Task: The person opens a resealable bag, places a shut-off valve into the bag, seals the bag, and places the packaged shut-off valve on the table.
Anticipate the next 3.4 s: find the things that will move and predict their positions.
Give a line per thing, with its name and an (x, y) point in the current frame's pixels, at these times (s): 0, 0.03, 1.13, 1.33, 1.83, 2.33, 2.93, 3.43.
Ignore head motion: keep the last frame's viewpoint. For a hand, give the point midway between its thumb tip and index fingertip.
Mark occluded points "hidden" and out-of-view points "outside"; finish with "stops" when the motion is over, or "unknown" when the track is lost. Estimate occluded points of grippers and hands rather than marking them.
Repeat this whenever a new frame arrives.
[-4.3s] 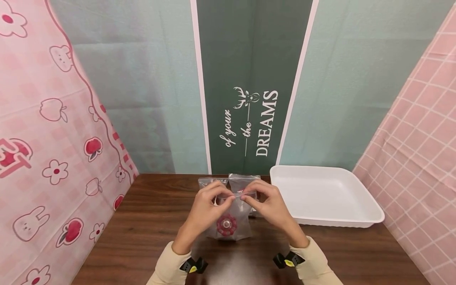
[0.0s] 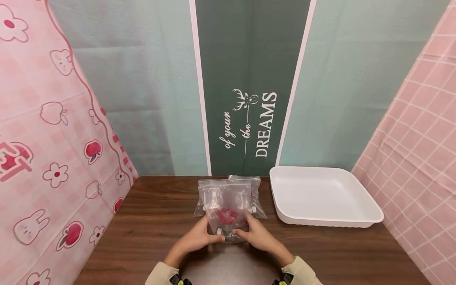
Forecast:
clear resealable bag containing a red-handled shut-off valve: (227, 213) (227, 213) (201, 203) (196, 201) (184, 200) (181, 201) (181, 201) hidden
left hand: (229, 226) (229, 225) (199, 211) (193, 210) (181, 209) (176, 209) (177, 206) unknown
right hand: (237, 224) (236, 224) (211, 218) (207, 217) (197, 217) (192, 216) (194, 213) unknown

